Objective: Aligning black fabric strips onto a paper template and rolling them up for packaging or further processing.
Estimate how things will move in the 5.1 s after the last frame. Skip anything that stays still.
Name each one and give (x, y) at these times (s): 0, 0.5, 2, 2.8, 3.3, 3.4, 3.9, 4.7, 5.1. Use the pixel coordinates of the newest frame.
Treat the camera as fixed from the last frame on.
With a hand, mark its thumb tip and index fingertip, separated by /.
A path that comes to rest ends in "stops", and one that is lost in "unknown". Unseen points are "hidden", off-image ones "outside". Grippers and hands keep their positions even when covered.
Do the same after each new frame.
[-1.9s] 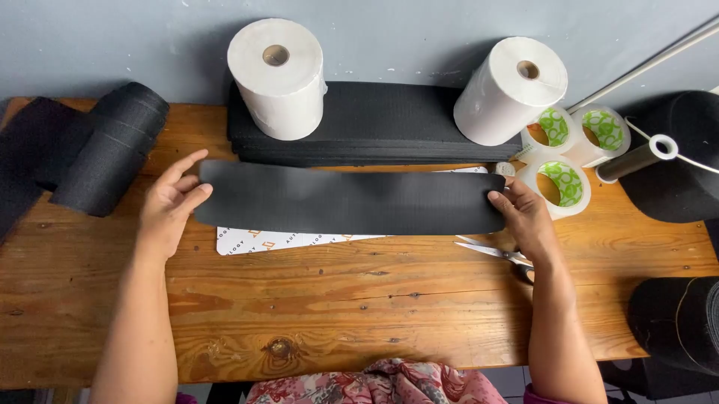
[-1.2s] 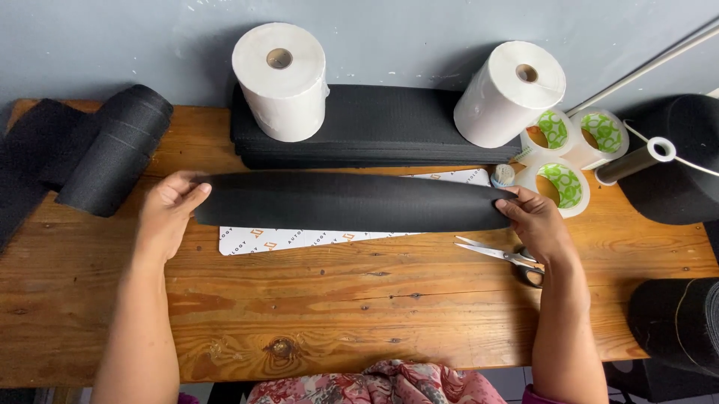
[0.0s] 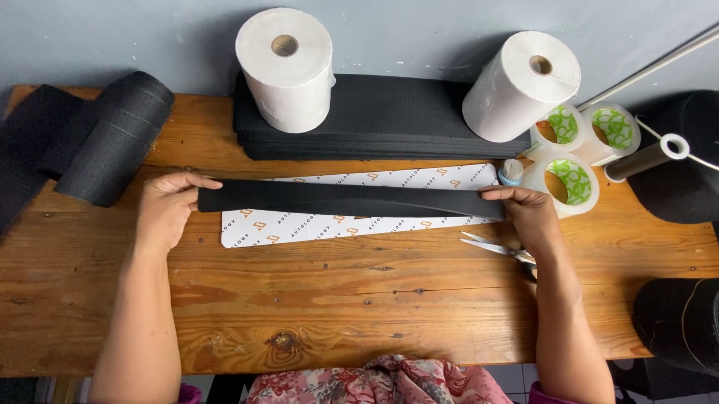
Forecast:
black fabric strip: (352, 200) (353, 199) (355, 181) (359, 188) (359, 183) (359, 183) (353, 191) (356, 208) (356, 208)
left hand: (210, 189)/(215, 183) (207, 188)/(220, 182) (211, 183)/(213, 176) (216, 185)/(237, 173) (218, 189)/(219, 164) (218, 189)/(221, 166) (224, 186)/(226, 168) (206, 196)/(221, 191) (208, 196)/(224, 193)
right hand: (505, 202)/(488, 197) (504, 200)/(483, 193) (495, 195)/(509, 180) (499, 197)/(492, 178) (503, 197)/(501, 176) (504, 197)/(502, 180) (487, 196)/(482, 179) (498, 198)/(488, 192) (500, 198)/(487, 194)

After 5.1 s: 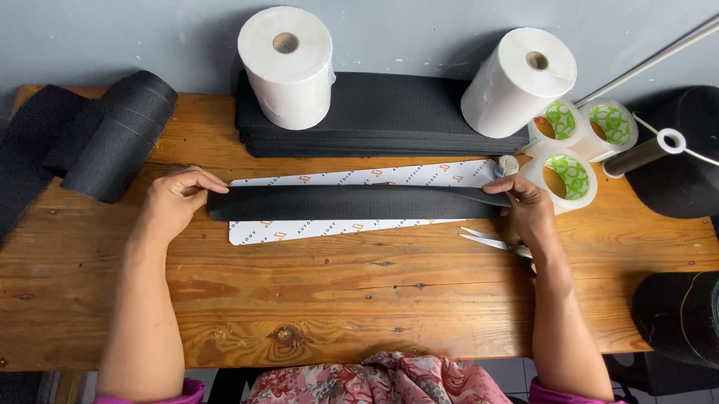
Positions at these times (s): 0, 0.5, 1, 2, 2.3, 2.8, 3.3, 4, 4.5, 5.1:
black fabric strip: (357, 203) (362, 200) (354, 210) (357, 220) (357, 218) (356, 205) (359, 202) (361, 204) (358, 204) (363, 197)
white printed paper template: (364, 223) (364, 223) (364, 223) (364, 223) (364, 223) (391, 176) (385, 174) (379, 169) (372, 158) (372, 158)
left hand: (211, 192)/(227, 189) (234, 193)/(247, 175) (328, 202)/(355, 187) (352, 231)/(364, 208) (346, 232)/(364, 207) (324, 201)/(341, 189) (293, 196)/(304, 185) (318, 224)/(318, 183) (315, 224)/(318, 184) (247, 174)/(243, 148)
right hand: (499, 193)/(487, 189) (499, 186)/(485, 185) (494, 185)/(476, 183) (429, 227)/(427, 190) (440, 226)/(428, 190) (445, 217)/(440, 169) (449, 214)/(442, 177) (448, 217)/(433, 185) (446, 216)/(432, 186) (484, 176)/(503, 143)

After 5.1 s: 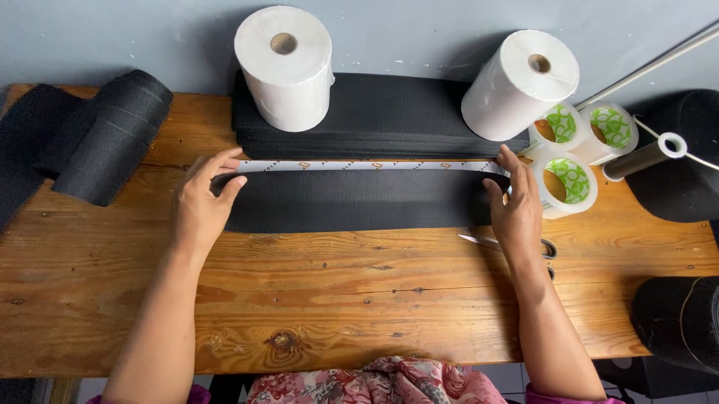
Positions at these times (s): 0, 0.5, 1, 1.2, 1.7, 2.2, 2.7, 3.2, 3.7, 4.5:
black fabric strip: (362, 201) (362, 199) (365, 203) (363, 202) (357, 193) (355, 193) (364, 174) (362, 176) (357, 194) (356, 191)
left hand: (244, 177)/(240, 151) (215, 178)/(204, 145) (228, 220)/(224, 178) (225, 216)/(223, 175) (216, 192)/(200, 145) (221, 203)/(204, 153) (213, 177)/(197, 174) (220, 182)/(216, 147) (231, 204)/(231, 171) (225, 186)/(217, 140)
right hand: (485, 180)/(504, 148) (509, 183)/(516, 175) (489, 213)/(492, 184) (484, 216)/(488, 183) (490, 201)/(504, 185) (486, 205)/(499, 193) (505, 179)/(517, 170) (501, 197)/(501, 169) (491, 206)/(485, 185) (495, 198)/(509, 150)

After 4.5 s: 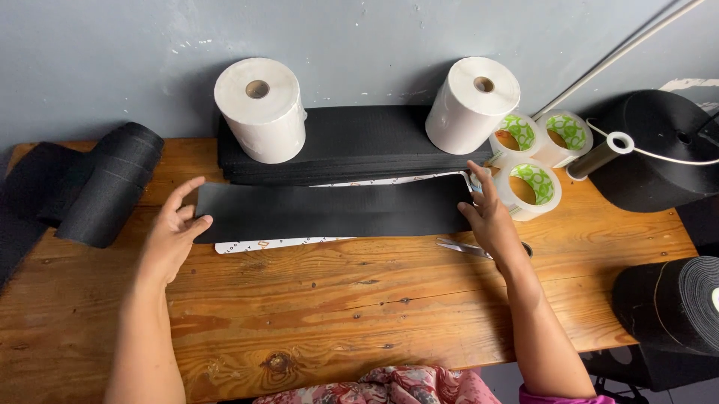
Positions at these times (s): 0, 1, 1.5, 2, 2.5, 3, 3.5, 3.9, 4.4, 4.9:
left hand: (214, 218)/(204, 177) (209, 222)/(209, 211) (209, 222)/(217, 206) (230, 224)/(235, 205) (243, 224)/(271, 209) (266, 231)/(287, 205) (272, 236)/(302, 214) (278, 234)/(301, 216) (303, 232)/(314, 210) (314, 256)/(318, 214)
right hand: (464, 205)/(470, 160) (464, 212)/(450, 197) (458, 208)/(449, 201) (449, 212)/(424, 193) (457, 201)/(427, 195) (457, 204)/(428, 191) (441, 208)/(408, 195) (432, 218)/(406, 198) (406, 220)/(388, 201) (402, 226)/(387, 207)

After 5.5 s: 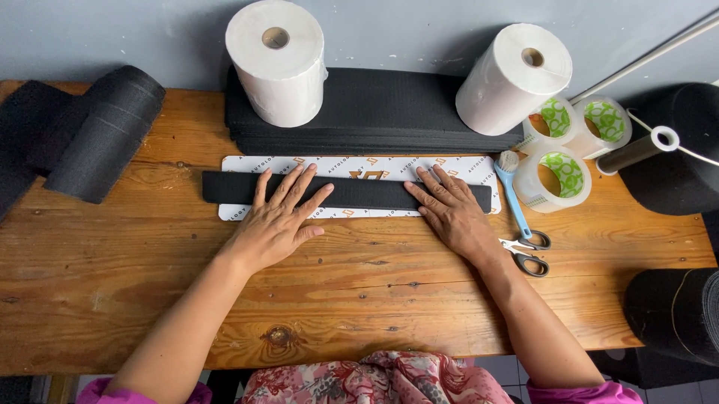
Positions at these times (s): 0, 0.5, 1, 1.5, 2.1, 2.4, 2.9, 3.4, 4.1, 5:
black fabric strip: (347, 193) (347, 193) (344, 191) (344, 191) (344, 190) (342, 190) (345, 189) (347, 186) (347, 185) (355, 166)
left hand: (324, 230)/(331, 188) (323, 229)/(330, 187) (305, 219)/(312, 178) (295, 213)/(291, 171) (294, 213)/(290, 170) (265, 194)/(264, 151) (226, 170)/(211, 139) (201, 156)/(186, 131) (203, 165)/(189, 146) (191, 144)/(186, 134)
right hand: (419, 209)/(403, 185) (420, 209)/(405, 184) (426, 206)/(412, 181) (427, 205)/(413, 181) (426, 206)/(412, 181) (431, 204)/(426, 170) (481, 175)/(507, 139) (509, 165)/(533, 140) (488, 176)/(499, 164) (522, 166)/(515, 165)

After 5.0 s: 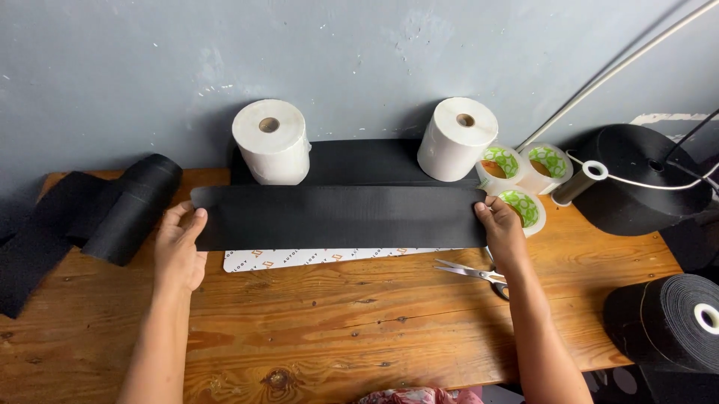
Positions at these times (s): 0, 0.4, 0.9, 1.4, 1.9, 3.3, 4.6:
black fabric strip: (340, 217) (329, 181) (328, 198) (321, 211) (333, 209) (349, 203) (344, 237)
left hand: (202, 210)/(198, 202) (171, 159)/(169, 154) (208, 186)/(199, 188) (267, 209)/(267, 208) (343, 212)/(344, 210) (228, 204)/(221, 201) (230, 241)/(231, 219)
right hand: (484, 205)/(479, 205) (478, 198)/(471, 197) (466, 199)/(459, 198) (450, 199)/(444, 196) (462, 196)/(457, 191) (478, 204)/(472, 188) (462, 233)/(454, 216)

